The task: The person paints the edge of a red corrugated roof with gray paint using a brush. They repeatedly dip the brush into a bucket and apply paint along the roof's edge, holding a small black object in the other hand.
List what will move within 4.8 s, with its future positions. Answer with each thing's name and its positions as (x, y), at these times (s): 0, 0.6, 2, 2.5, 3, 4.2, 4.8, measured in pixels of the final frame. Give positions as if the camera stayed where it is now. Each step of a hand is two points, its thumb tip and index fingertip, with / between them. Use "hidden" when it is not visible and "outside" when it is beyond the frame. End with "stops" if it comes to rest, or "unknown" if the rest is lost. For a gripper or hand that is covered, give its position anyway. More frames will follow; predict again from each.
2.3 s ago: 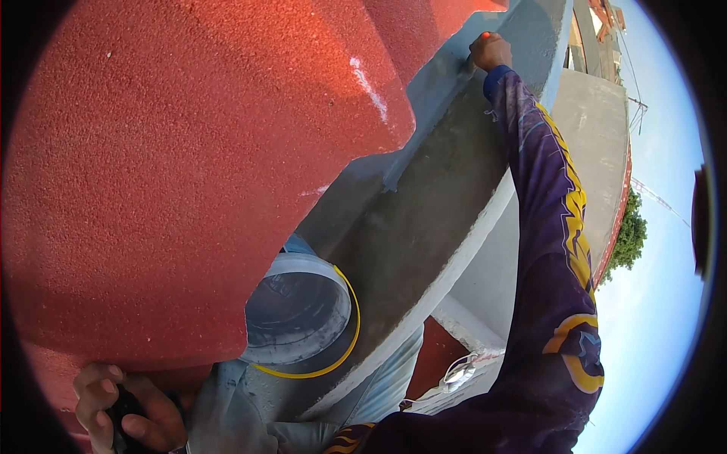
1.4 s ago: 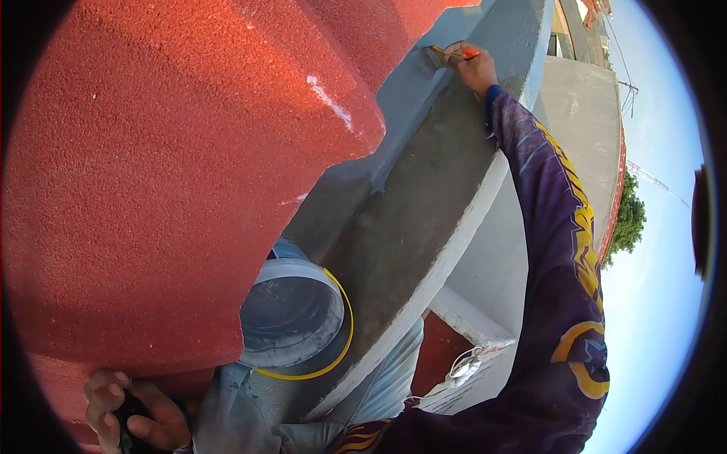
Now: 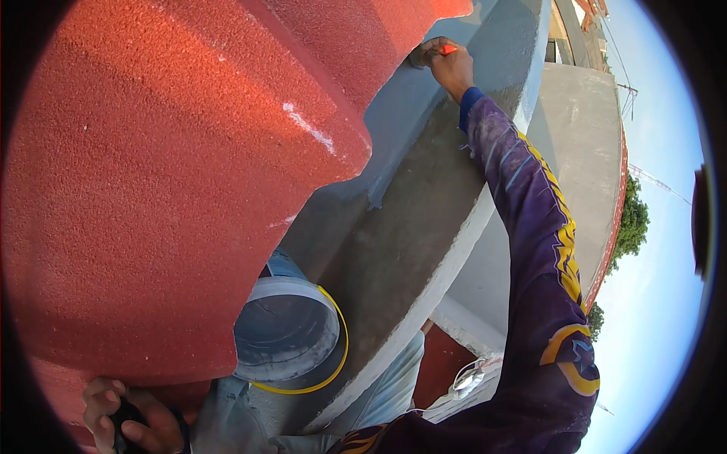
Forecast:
paintbrush with orange-tipped wooden handle: (427, 53) (426, 42) (392, 156) (453, 59) (395, 168) (406, 340) (293, 328)
small black handheld device: (128, 426) (127, 427) (130, 430) (130, 429) (133, 437) (105, 398) (104, 415)
left hand: (121, 422)/(92, 412) (120, 423)/(92, 413) (120, 418)/(91, 406) (121, 427)/(91, 413) (123, 419)/(90, 407) (108, 373)/(89, 379) (104, 391)/(98, 384)
right hand: (426, 51)/(426, 48) (433, 35)/(423, 36) (394, 149)/(395, 151) (448, 48)/(449, 43) (390, 174)/(397, 163) (439, 351)/(437, 322) (293, 333)/(292, 326)

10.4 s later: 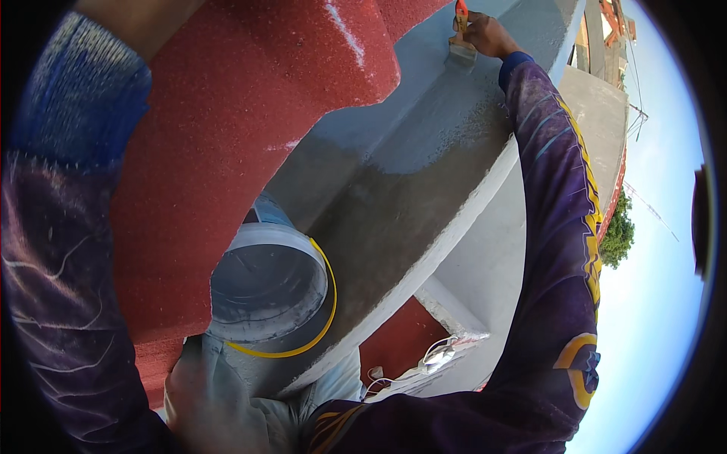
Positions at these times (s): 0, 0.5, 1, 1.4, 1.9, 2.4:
paintbrush with orange-tipped wooden handle: (461, 36) (471, 28) (412, 78) (491, 13) (383, 110) (464, 53)
right hand: (459, 31)/(456, 24) (464, 20)/(463, 14) (419, 77)/(415, 64) (482, 4)/(483, 2) (381, 113)/(383, 97) (460, 47)/(465, 41)

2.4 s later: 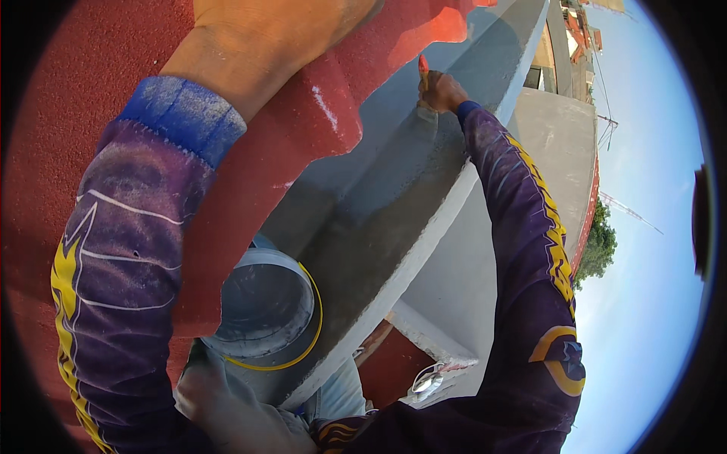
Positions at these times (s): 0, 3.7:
paintbrush with orange-tipped wooden handle: (426, 96) (453, 82)
right hand: (422, 91)/(427, 86) (448, 78)/(450, 64)

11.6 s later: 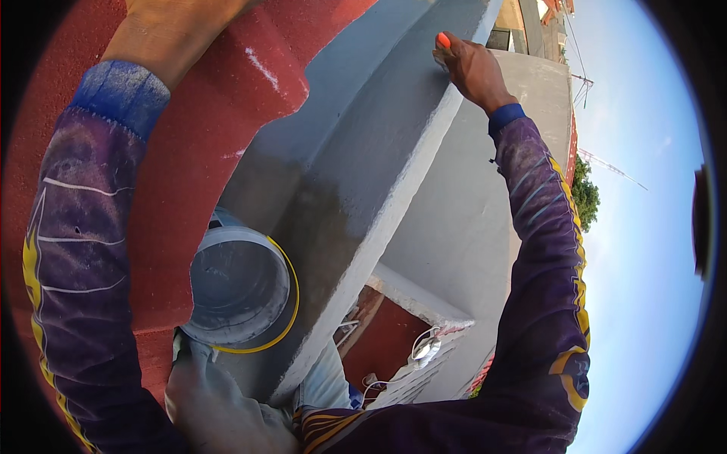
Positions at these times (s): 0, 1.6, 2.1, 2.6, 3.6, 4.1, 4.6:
paintbrush with orange-tipped wooden handle: (442, 53) (441, 58) (475, 37) (467, 60) (367, 123) (466, 22) (365, 139)
right hand: (446, 57)/(443, 39) (437, 51)/(445, 46) (477, 28)/(483, 22) (473, 63)/(473, 55) (374, 126)/(375, 113) (464, 11)/outside (367, 145)/(372, 127)

